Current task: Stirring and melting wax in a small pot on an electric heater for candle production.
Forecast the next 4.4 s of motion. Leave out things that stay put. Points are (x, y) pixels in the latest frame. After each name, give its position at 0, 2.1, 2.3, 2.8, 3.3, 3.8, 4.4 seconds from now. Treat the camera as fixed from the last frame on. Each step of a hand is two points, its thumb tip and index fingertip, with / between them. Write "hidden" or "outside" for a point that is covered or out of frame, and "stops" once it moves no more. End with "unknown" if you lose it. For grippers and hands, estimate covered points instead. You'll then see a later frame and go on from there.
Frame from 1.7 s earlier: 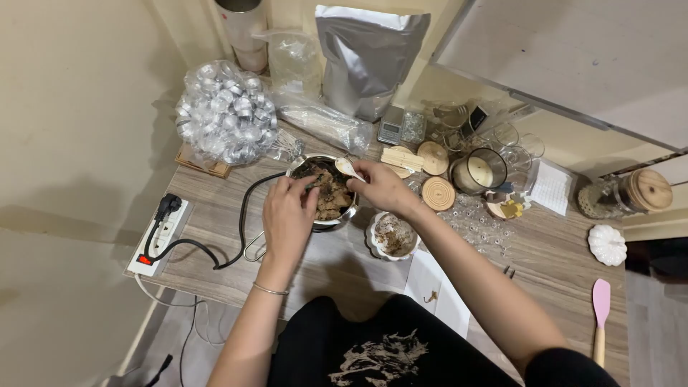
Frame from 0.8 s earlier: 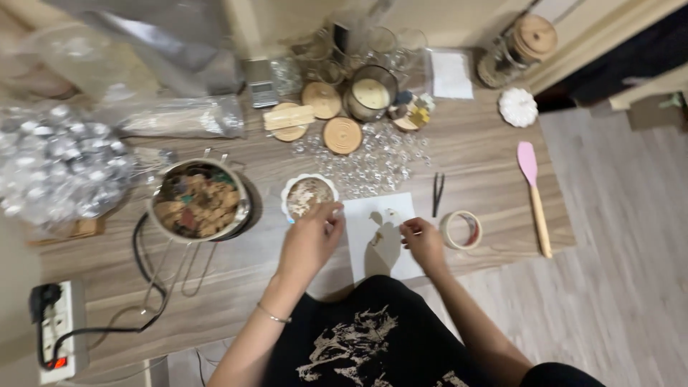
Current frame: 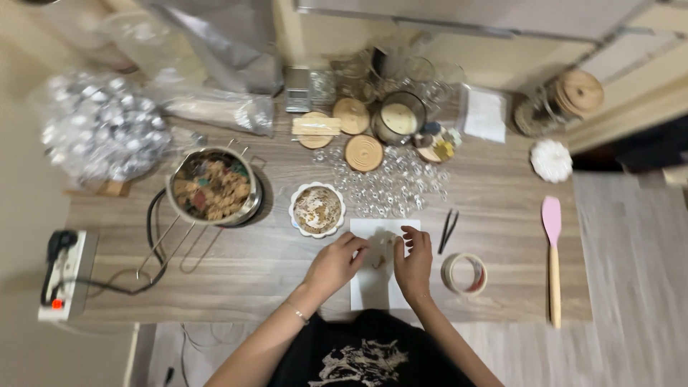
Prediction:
right hand: (398, 239)/(402, 228) (326, 241)/(318, 236) (317, 246)/(309, 240) outside outside outside outside

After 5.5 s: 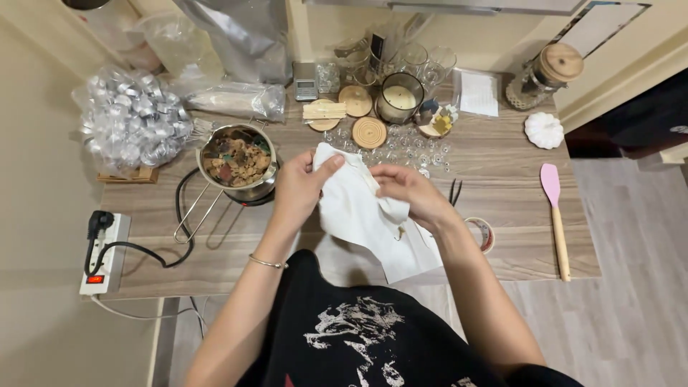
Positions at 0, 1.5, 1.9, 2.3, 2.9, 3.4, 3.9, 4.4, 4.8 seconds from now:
white tissue: (360, 210) (352, 162) (376, 189) (383, 203) (437, 208) (454, 226) (471, 256) (475, 223) (479, 214)
left hand: (341, 161)/(337, 166) (366, 162)/(362, 153) (370, 178)/(365, 171) (371, 172)/(370, 182) (442, 196)/(438, 203) (485, 228)/(481, 230) (490, 223)/(486, 224) (476, 200)/(479, 193) (481, 177)/(487, 179)
right hand: (377, 192)/(364, 182) (375, 165)/(368, 158) (412, 176)/(395, 168) (447, 181)/(434, 182) (514, 199)/(497, 200) (536, 224)/(514, 222) (540, 241)/(529, 237) (563, 210)/(550, 210) (578, 203)/(563, 202)

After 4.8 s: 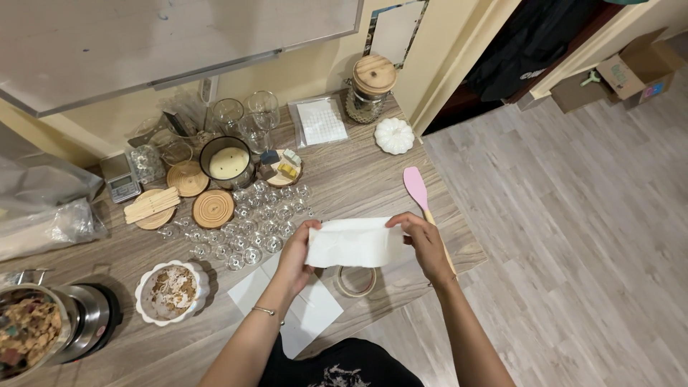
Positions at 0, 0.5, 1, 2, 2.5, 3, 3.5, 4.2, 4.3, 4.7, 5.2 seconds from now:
white tissue: (355, 243) (369, 218) (362, 200) stops
roll of tape: (356, 279) (352, 272) (374, 194) (367, 153) (367, 153) (367, 153) (367, 153) (357, 130) (353, 130) (352, 124) (352, 124)
round wooden coaster: (375, 74) (375, 74) (373, 75) (332, 90) (373, 103) (361, 101) (353, 100) (351, 93) stops
glass jar with wooden lid: (365, 102) (365, 102) (365, 102) (367, 81) (402, 59) (375, 67) (369, 72) (358, 67) stops
left hand: (312, 228)/(319, 227) (345, 205)/(339, 176) (381, 86)/(352, 38) (343, 98)/(312, 57) (378, 108)/(357, 64) (372, 96)/(346, 60) (363, 96)/(338, 72) (330, 135)/(317, 115) (325, 136)/(314, 114) (350, 141)/(352, 131) (344, 174)/(339, 174)
right hand: (403, 224)/(390, 228) (376, 252)/(389, 246) (385, 192)/(387, 194) (356, 74)/(379, 41) (394, 47)/(423, 9) (372, 58)/(393, 19) (370, 75)/(395, 47) (369, 130)/(373, 130) (364, 128)/(369, 129) (395, 115)/(401, 111) (393, 116)/(399, 109)

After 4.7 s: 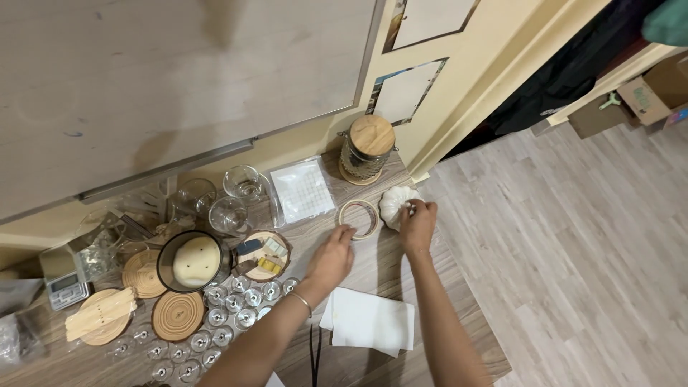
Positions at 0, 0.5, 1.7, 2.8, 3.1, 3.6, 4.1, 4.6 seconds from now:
white ceramic pumpkin lid: (399, 206) (394, 202) outside outside outside outside outside (370, 280)
white ceramic pumpkin bowl: outside outside outside outside outside outside outside (366, 302)
left hand: (348, 247)/(351, 229) (341, 320)/(335, 314) outside outside outside outside outside (345, 302)/(337, 267)
right hand: (404, 207)/(412, 201) (401, 205)/(408, 196) outside outside outside outside outside (351, 320)/(386, 263)

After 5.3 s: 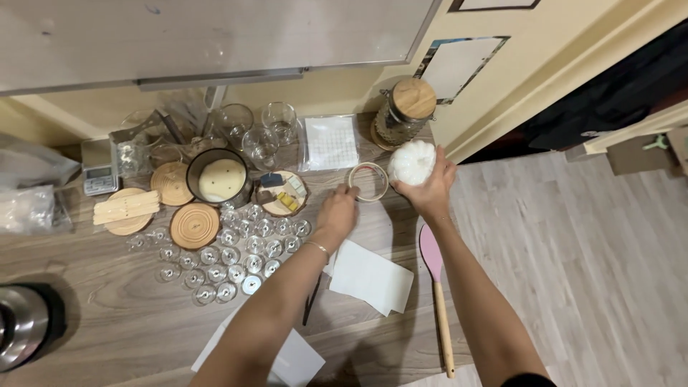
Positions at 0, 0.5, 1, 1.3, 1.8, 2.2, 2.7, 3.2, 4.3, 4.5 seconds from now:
white tissue: (370, 277) (370, 277) (370, 277) (370, 277) (370, 277) (366, 272) (364, 265) (298, 345) (276, 339) (290, 365)
white sheet of paper: (269, 353) (257, 353) (245, 348) (224, 352) (215, 357) (183, 372) stops
left hand: (351, 207)/(356, 193) (266, 370)/(235, 341) outside/(208, 333) outside/(199, 320) outside/(194, 322) (188, 378)/(181, 327) (212, 365)/(202, 346) outside/(174, 348) outside/(151, 353) outside/(151, 349)
right hand: (394, 186)/(443, 149) (309, 326)/(303, 315) (278, 346)/(277, 326) (253, 333)/(255, 320) (264, 325)/(263, 308) (335, 291)/(340, 280) (374, 281)/(377, 274) (309, 363)/(293, 331) (276, 359)/(270, 328) outside/(277, 342)

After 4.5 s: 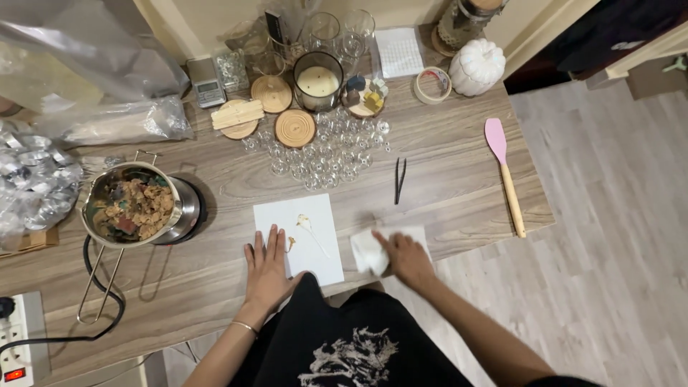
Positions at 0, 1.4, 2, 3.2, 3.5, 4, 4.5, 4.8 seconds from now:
white tissue: (382, 249) (430, 225) (388, 186) (381, 185) (362, 195) (334, 209) (325, 228) (325, 234)
black tweezers: (399, 181) (406, 173) (305, 128) (266, 23) stops
left hand: (305, 274)/(277, 229) (409, 187)/(399, 184) (306, 136)/(297, 130) (296, 133)/(283, 118) (360, 205)/(349, 195) (311, 208)/(319, 205) (303, 233)/(306, 226) (295, 235)/(295, 218)
right hand: (378, 268)/(372, 229) (433, 236)/(420, 216) (392, 179)/(387, 176) (374, 192)/(380, 173) (371, 194)/(366, 188) (335, 190)/(331, 188) (331, 195)/(316, 198) (336, 221)/(328, 215)

